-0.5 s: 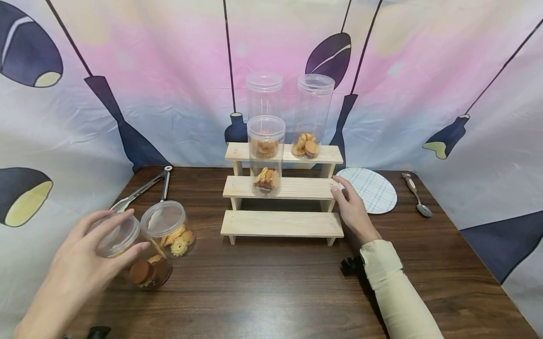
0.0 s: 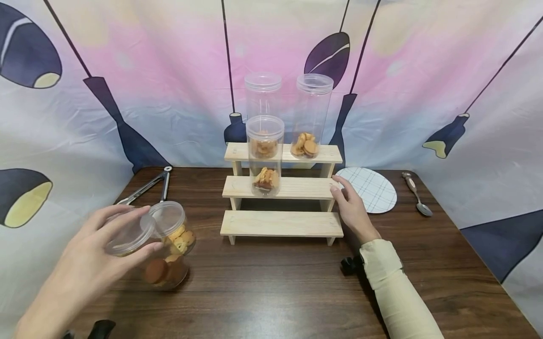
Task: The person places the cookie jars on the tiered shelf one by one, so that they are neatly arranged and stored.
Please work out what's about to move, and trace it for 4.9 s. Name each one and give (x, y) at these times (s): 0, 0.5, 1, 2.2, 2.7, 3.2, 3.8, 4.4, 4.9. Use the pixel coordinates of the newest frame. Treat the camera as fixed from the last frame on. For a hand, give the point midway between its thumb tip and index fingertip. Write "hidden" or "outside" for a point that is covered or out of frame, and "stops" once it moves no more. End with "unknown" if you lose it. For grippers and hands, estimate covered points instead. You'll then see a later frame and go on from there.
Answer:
tall clear jar of brown round cookies: (150, 251) (187, 242) (237, 220) (312, 160) (311, 163) stops
left hand: (147, 228) (186, 221) (242, 201) (331, 135) (332, 139) (330, 140) (327, 134) stops

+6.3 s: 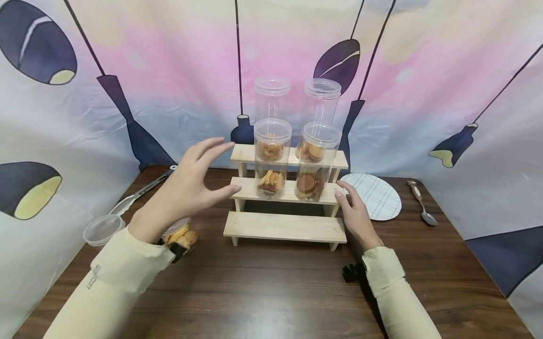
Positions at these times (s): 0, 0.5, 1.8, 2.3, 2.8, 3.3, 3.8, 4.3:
clear jar of yellow flower-shaped cookies: (176, 234) (176, 234) (177, 229) (176, 229) (176, 229) (181, 229) (201, 226) (238, 218)
left hand: (229, 165) (191, 199) (178, 218) (178, 218) (178, 218) (183, 217) (203, 216) (242, 211)

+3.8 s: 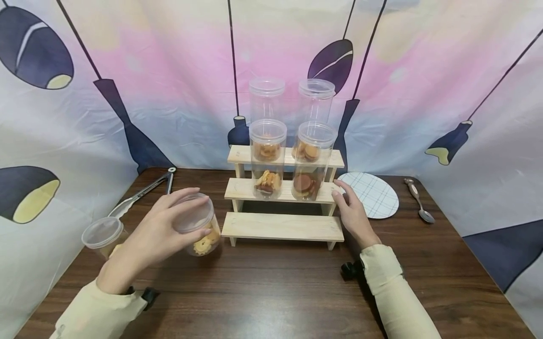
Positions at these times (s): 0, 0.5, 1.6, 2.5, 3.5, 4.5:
clear jar of yellow flower-shaped cookies: (198, 226) (234, 218) (263, 218) stops
left hand: (200, 217) (238, 211) (270, 214) (270, 211) (187, 193) (124, 217)

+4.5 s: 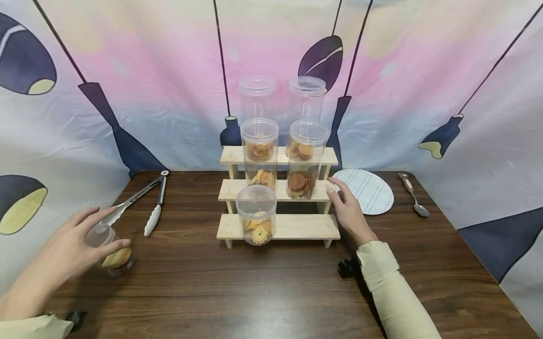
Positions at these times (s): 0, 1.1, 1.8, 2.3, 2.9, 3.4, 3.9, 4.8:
short clear jar of rectangular biscuits: (106, 249) (109, 251) (143, 254) (192, 261) (253, 263) (295, 243) (310, 216) (307, 217)
left hand: (114, 223) (115, 235) (148, 241) (202, 251) (264, 258) (307, 241) (323, 214) (321, 209)

